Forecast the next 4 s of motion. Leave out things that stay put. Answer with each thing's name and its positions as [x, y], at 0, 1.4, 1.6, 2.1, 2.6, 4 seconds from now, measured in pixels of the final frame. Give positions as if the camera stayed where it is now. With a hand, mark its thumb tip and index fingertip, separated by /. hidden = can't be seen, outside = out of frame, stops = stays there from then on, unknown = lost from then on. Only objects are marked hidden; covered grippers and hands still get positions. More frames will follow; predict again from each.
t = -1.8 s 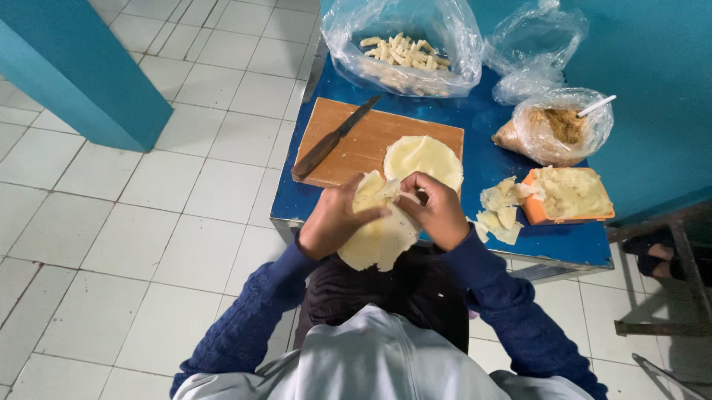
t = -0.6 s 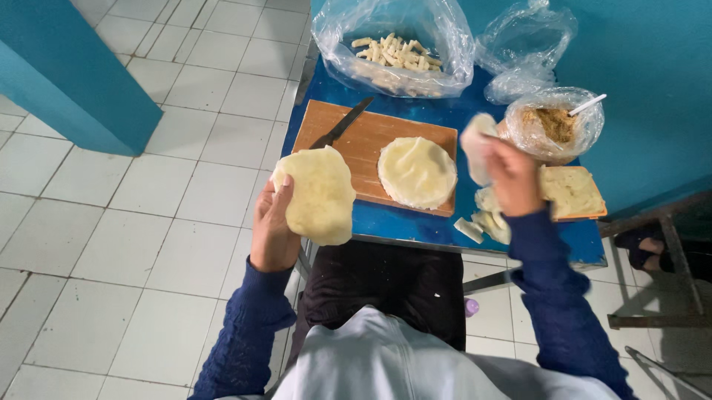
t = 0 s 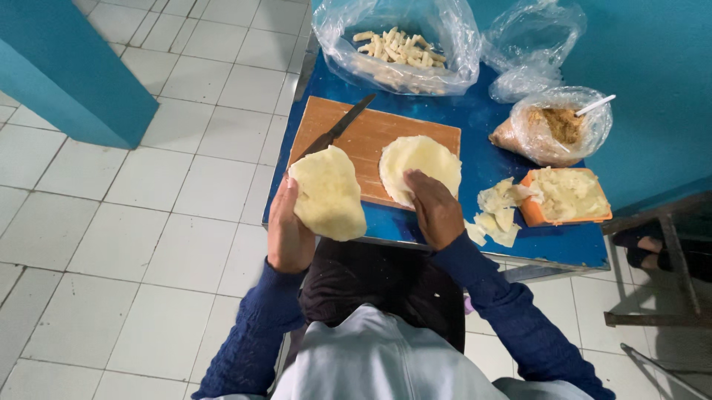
bunch of thin pastry wrappers: [328, 193] [345, 199] [351, 196] [356, 198] [356, 201] [350, 206]
left hand: [290, 180]/[306, 159] [320, 195]/[321, 166] [329, 198]/[335, 175] [350, 212]/[351, 186] [354, 199]/[353, 193] [341, 213]/[340, 197]
right hand: [415, 197]/[407, 175] [390, 157]/[391, 159] [387, 149]/[384, 146] [378, 195]/[375, 193] [399, 203]/[391, 197] [397, 215]/[392, 196]

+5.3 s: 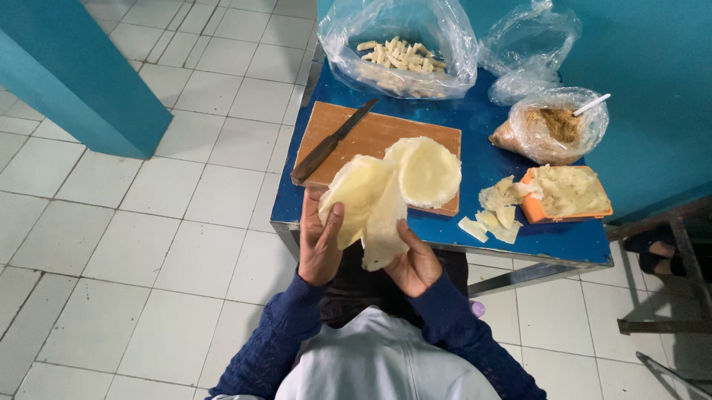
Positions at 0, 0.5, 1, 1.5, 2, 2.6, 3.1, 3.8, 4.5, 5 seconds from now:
bunch of thin pastry wrappers: [356, 198] [344, 203] [321, 207] [328, 212] [345, 206] [365, 201] [373, 210] [381, 222] [369, 223] [337, 208]
thin round pastry wrapper: [385, 227] [396, 229] [475, 168] [422, 172] stops
thin round pastry wrapper: hidden hidden hidden hidden hidden hidden hidden hidden [398, 233] [415, 239]
left hand: [340, 204]/[339, 192] [313, 196]/[319, 181] [284, 204]/[295, 181] [288, 205]/[303, 186] [307, 203]/[334, 182] [361, 223]/[358, 206] [368, 219]/[369, 197] [374, 221]/[381, 197] [338, 213]/[357, 191] [297, 201]/[324, 180]
right hand: [404, 220]/[381, 210] [433, 228]/[414, 217] [511, 146]/[496, 143] [413, 197]/[408, 173] [408, 202]/[402, 177] [374, 215]/[372, 210] [378, 221]/[374, 215] [392, 230]/[388, 226] [405, 218]/[400, 200] [448, 230]/[427, 219]

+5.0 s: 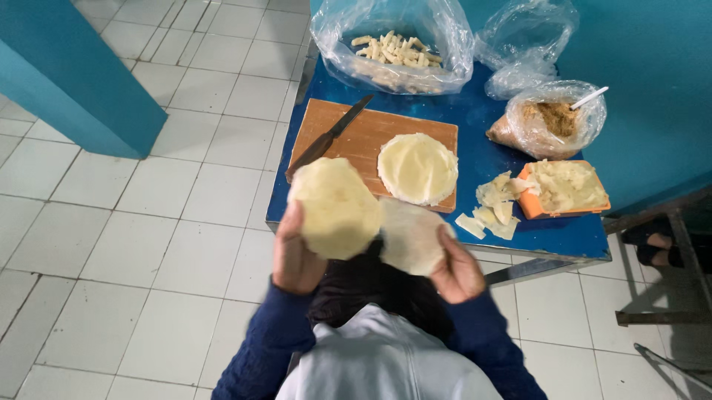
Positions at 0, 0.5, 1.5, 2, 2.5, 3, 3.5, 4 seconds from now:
bunch of thin pastry wrappers: [334, 207] [327, 210] [344, 203] [363, 208] [370, 215] [360, 218] [369, 217] [362, 233]
thin round pastry wrapper: [413, 236] [419, 168] stops
left hand: [293, 200]/[320, 178] [289, 206]/[313, 186] [314, 202]/[335, 180] [335, 205]/[361, 188] [353, 224]/[367, 209] [337, 212]/[358, 191] [347, 215]/[369, 188] [351, 215]/[355, 207]
right hand: [446, 226]/[425, 216] [425, 186]/[407, 162] [389, 179]/[383, 148] [378, 208]/[373, 210] [398, 213]/[386, 203] [405, 209]/[391, 195] [407, 219]/[390, 201] [408, 226]/[399, 215]

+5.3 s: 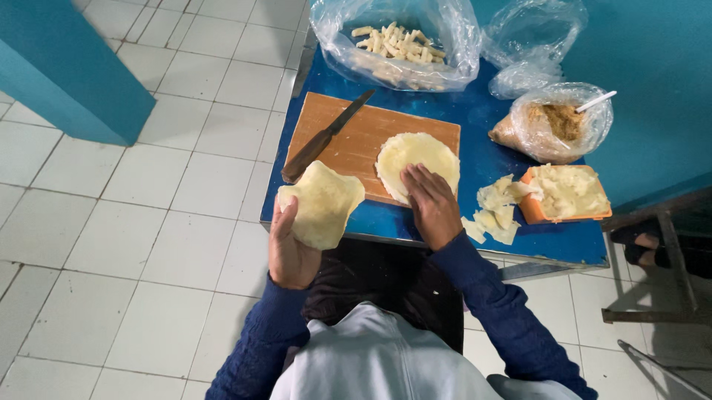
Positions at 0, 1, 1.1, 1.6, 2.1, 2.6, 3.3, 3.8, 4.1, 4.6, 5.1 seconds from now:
bunch of thin pastry wrappers: [322, 203] [371, 206] [372, 207] [370, 237] [332, 220] [307, 218] [327, 221] [359, 214] [371, 222] [382, 233] [387, 223]
thin round pastry wrapper: hidden hidden hidden hidden [387, 233] [475, 228] [417, 166] stops
left hand: [290, 201]/[299, 181] [379, 228]/[361, 202] [370, 223]/[363, 202] [355, 212]/[361, 208] [290, 199]/[302, 198] [281, 204]/[294, 202] [297, 210]/[301, 208] [334, 215]/[349, 210] [368, 221]/[353, 207] [361, 215]/[361, 216] [389, 236]/[377, 223]
right hand: [409, 194]/[401, 171] [384, 221]/[376, 218] [384, 223]/[376, 221] [388, 214]/[372, 199] [421, 228]/[407, 214] [507, 220]/[497, 216] [418, 202]/[406, 180] [360, 234]/[364, 212] [387, 220]/[378, 219] [409, 226]/[405, 227] [405, 230]/[396, 218]

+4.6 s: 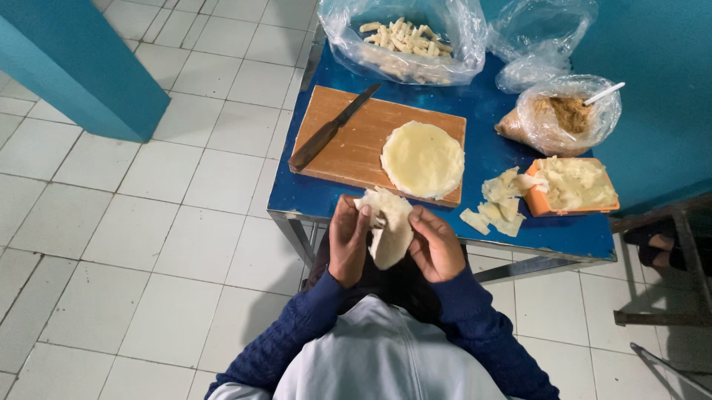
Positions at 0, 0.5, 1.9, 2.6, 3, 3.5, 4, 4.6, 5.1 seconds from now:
bunch of thin pastry wrappers: [387, 226] [392, 215] [393, 234] [396, 234] [400, 236] [397, 233] [398, 233] [401, 228] [406, 228]
left hand: [367, 208]/[367, 208] [394, 228]/[382, 214] [383, 222]/[380, 223] [385, 219]/[395, 214] [399, 221]/[392, 223] [392, 225]/[389, 224] [383, 226]/[383, 218] [386, 204]/[380, 205] [391, 209]/[385, 203]
right hand: [415, 220]/[411, 220] [410, 223]/[401, 211] [413, 226]/[413, 210] [410, 223]/[409, 216] [414, 221]/[411, 220] [413, 229]/[407, 215] [417, 215]/[420, 215] [434, 225]/[426, 214] [416, 217]/[421, 205]

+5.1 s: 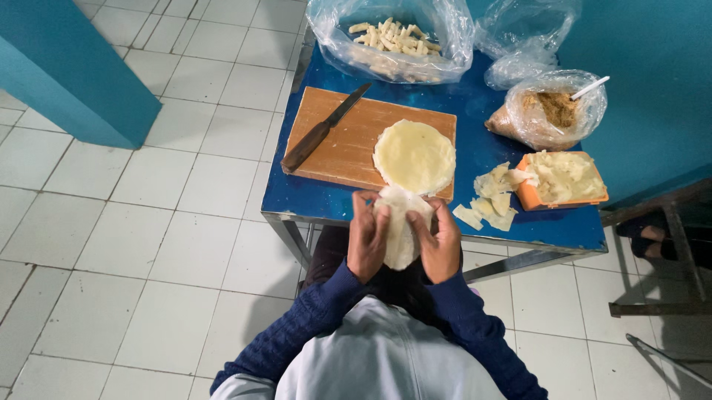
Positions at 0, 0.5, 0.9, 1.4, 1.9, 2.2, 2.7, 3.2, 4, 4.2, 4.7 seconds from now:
bunch of thin pastry wrappers: [400, 227] [401, 210] [392, 217] [388, 218] [343, 202] [325, 193] [258, 173] [392, 193] [412, 162] stops
thin pastry wrapper with holes: hidden [414, 202] [417, 215] [427, 215] [439, 219] [435, 208] [543, 176] [498, 181] stops
left hand: [385, 208]/[379, 202] [387, 197]/[384, 201] [372, 195]/[369, 198] [366, 193]/[374, 186] [303, 184]/[315, 176] [273, 175]/[302, 169] [221, 159]/[239, 148] [386, 168]/[395, 167] [398, 150]/[384, 143] [394, 142]/[383, 139] [416, 208]/[415, 179]
right hand: [411, 215]/[415, 203] [435, 213]/[424, 197] [423, 209]/[424, 195] [436, 215]/[431, 208] [466, 218]/[456, 211] [476, 204]/[465, 194] [569, 165]/[563, 151] [491, 180]/[509, 150] [417, 155]/[429, 151] [419, 155]/[430, 151] [382, 138]/[374, 127]

